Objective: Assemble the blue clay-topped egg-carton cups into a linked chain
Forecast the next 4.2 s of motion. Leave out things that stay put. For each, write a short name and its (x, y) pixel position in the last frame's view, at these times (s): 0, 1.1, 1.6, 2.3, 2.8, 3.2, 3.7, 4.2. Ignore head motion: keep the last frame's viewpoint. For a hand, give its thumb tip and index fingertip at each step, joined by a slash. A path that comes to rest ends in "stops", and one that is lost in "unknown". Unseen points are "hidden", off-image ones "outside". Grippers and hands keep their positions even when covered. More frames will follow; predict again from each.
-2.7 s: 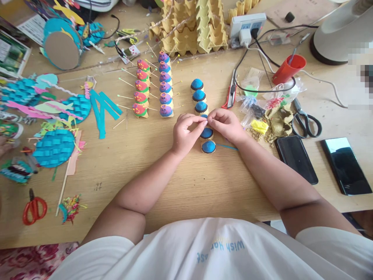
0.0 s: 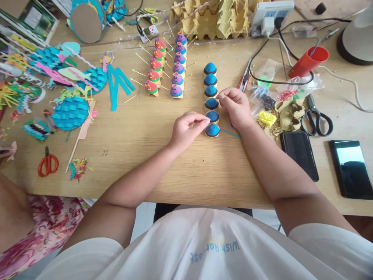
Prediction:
left hand: (212, 119)/(210, 120) (210, 132)/(210, 132) (211, 131)/(210, 131) (210, 130)/(207, 130) (212, 130)/(208, 131) (211, 129)/(208, 131) (211, 126)/(207, 128) (212, 127)/(208, 128)
right hand: (219, 91)/(219, 99) (214, 93)/(218, 99) (213, 93)/(217, 98) (213, 96)/(216, 101) (212, 97)/(216, 101) (212, 96)/(217, 100) (214, 96)/(216, 100) (211, 98)/(215, 102)

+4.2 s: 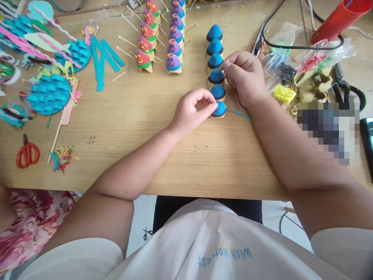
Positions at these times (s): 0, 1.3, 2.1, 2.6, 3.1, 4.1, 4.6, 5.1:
thin pink-purple clay strip: (223, 70) (223, 70) (217, 72) (228, 63) (227, 61) stops
left hand: (218, 104)/(214, 106) (220, 111)/(217, 106) (209, 91)/(208, 90) (212, 85)/(213, 78) (223, 68)/(222, 61) (223, 58)/(219, 67) (225, 56)/(222, 64) (219, 52)/(222, 61)
right hand: (218, 63)/(223, 70) (219, 64)/(223, 69) (214, 63)/(217, 71) (231, 56)/(231, 60) (234, 53)/(234, 50) (230, 56)/(226, 60) (226, 54)/(222, 72) (230, 47)/(227, 70)

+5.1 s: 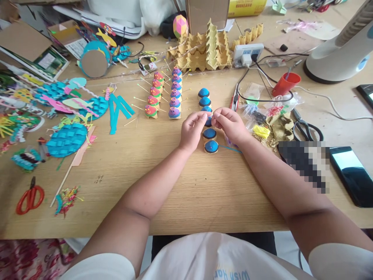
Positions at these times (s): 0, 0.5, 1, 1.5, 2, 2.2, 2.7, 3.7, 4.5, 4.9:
left hand: (207, 113)/(210, 114) (212, 116)/(211, 116) stops

